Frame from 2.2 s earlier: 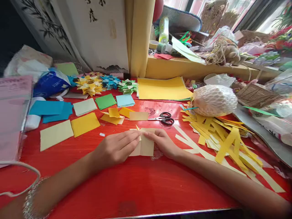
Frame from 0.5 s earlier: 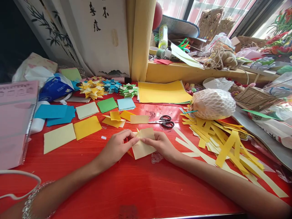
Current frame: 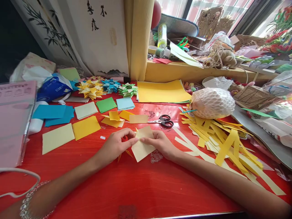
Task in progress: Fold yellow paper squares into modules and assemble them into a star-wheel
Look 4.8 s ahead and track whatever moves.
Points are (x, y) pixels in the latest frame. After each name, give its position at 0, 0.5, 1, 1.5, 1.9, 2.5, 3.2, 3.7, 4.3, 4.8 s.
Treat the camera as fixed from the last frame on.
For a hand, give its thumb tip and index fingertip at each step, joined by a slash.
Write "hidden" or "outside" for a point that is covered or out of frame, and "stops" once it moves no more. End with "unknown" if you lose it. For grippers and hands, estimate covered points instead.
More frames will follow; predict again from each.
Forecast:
pale yellow origami paper: (143, 144) (142, 147) (142, 148) (141, 149) (140, 151) (141, 149) (141, 136) (142, 140) (140, 143) (140, 145)
left hand: (139, 138)/(135, 142) (134, 134)/(136, 140) (134, 133)/(135, 141) (136, 134)/(136, 140) (137, 137)/(137, 143) (136, 134)/(134, 140) (133, 130)/(132, 134) (136, 135)/(134, 143) (134, 132)/(136, 140) (134, 132)/(135, 140)
right hand: (141, 139)/(140, 141) (145, 134)/(137, 130) (147, 137)/(137, 135) (146, 138)/(136, 137) (141, 139)/(135, 140) (144, 135)/(148, 143) (146, 131)/(143, 132) (147, 132)/(141, 129) (147, 137)/(138, 135) (146, 137)/(139, 138)

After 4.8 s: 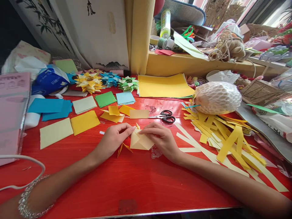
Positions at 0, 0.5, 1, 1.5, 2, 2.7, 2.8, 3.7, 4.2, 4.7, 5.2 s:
pale yellow origami paper: (141, 141) (141, 127) (145, 127) (142, 132) (140, 132) (140, 136) (140, 137) (138, 135) (141, 137) (143, 139) (142, 139)
left hand: (135, 127)/(135, 135) (130, 122)/(131, 126) (139, 134)/(134, 138) (139, 133)/(135, 137) (136, 128)/(136, 129) (132, 130)/(138, 132) (132, 130)/(138, 133) (133, 128)/(135, 125) (134, 130)/(140, 126) (134, 135)/(144, 131) (138, 134)/(143, 133)
right hand: (147, 132)/(139, 134) (141, 135)/(138, 137) (145, 129)/(143, 134) (142, 134)/(142, 140) (147, 126)/(141, 131) (147, 125)/(139, 127) (147, 125)/(139, 129) (143, 137)/(136, 126) (148, 127)/(141, 131) stops

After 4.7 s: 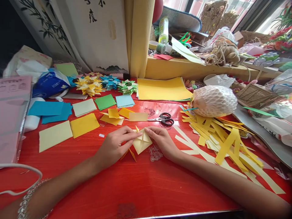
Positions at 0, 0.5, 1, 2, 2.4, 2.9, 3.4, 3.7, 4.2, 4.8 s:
pale yellow origami paper: (142, 142) (142, 142) (141, 135) (136, 133) (134, 133) (139, 138) (138, 135) (138, 136) (140, 133) (140, 133)
left hand: (133, 138)/(144, 134) (138, 137)/(142, 136) (137, 131)/(139, 131) (131, 130)/(133, 131) (133, 130)/(136, 126) (138, 136)/(138, 128) (138, 135)/(137, 129) (138, 135)/(137, 129) (138, 136)/(136, 138) (135, 134)/(137, 132)
right hand: (146, 129)/(140, 135) (146, 129)/(141, 134) (145, 130)/(142, 133) (147, 134)/(141, 136) (140, 143)/(135, 143) (144, 134)/(143, 139) (144, 134)/(141, 142) (143, 134)/(140, 138) (145, 130)/(143, 135) (145, 132)/(144, 129)

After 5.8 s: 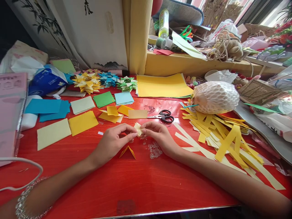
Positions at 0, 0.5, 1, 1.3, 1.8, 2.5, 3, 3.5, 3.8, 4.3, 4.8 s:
pale yellow origami paper: (138, 130) (136, 128) (136, 134) (136, 136) (138, 135) (133, 130) (136, 131) (137, 131) (136, 134) (137, 139) (137, 138)
left hand: (138, 134)/(138, 135) (136, 131)/(133, 121) (137, 133)/(138, 135) (137, 133)/(135, 139) (138, 137)/(142, 121) (135, 132)/(136, 127) (138, 134)/(139, 135) (133, 130)/(134, 140) (135, 130)/(137, 133) (139, 136)/(136, 144) (138, 135)/(133, 144)
right hand: (143, 130)/(142, 129) (141, 133)/(139, 127) (139, 137)/(138, 140) (137, 142)/(140, 147) (140, 136)/(138, 146) (141, 133)/(139, 132) (139, 136)/(138, 141) (140, 134)/(142, 138) (139, 137)/(141, 141) (137, 142)/(141, 148) (138, 140)/(143, 145)

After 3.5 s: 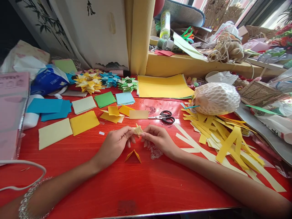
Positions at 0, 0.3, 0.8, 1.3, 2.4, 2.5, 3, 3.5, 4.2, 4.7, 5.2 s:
pale yellow origami paper: (138, 131) (138, 134) (138, 139) (139, 138) (146, 134) stops
bright yellow paper square: (113, 112) (113, 112) (113, 112) (113, 112) (116, 110) (120, 109) (122, 120) (122, 115) (151, 123) (157, 132) (144, 165)
golden yellow folded module: (134, 155) (134, 155) (134, 155) (134, 155) (134, 155) (134, 155) (134, 155) (134, 155) (135, 141) (135, 131) (135, 129)
pale yellow half-folded paper: (120, 119) (120, 119) (120, 119) (120, 119) (120, 119) (120, 119) (120, 119) (120, 119) (120, 119) (128, 123) (122, 124)
left hand: (135, 130)/(135, 140) (137, 130)/(138, 133) (141, 136)/(138, 144) (139, 136)/(135, 144) (112, 116)/(120, 107) (112, 115)/(117, 105) (117, 113)/(118, 111) (116, 113)/(118, 111) (142, 168)/(143, 166) (130, 135)/(131, 132) (134, 141)/(135, 142)
right hand: (142, 134)/(143, 138) (141, 137)/(142, 141) (139, 142)/(142, 148) (140, 140)/(145, 145) (156, 119)/(162, 137) (158, 119)/(162, 138) (153, 123)/(153, 139) (150, 126)/(147, 134) (156, 120)/(153, 126) (157, 125)/(153, 128) (143, 156)/(146, 158)

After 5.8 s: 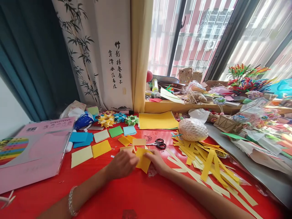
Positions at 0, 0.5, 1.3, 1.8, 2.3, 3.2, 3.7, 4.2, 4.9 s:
right hand: (144, 155)/(144, 158) (144, 157)/(146, 160) (144, 151)/(146, 150) (146, 147)/(140, 146) (146, 148)/(143, 152) (146, 148)/(143, 145) (143, 152)/(143, 145) (142, 158)/(141, 145) (142, 153)/(140, 155)

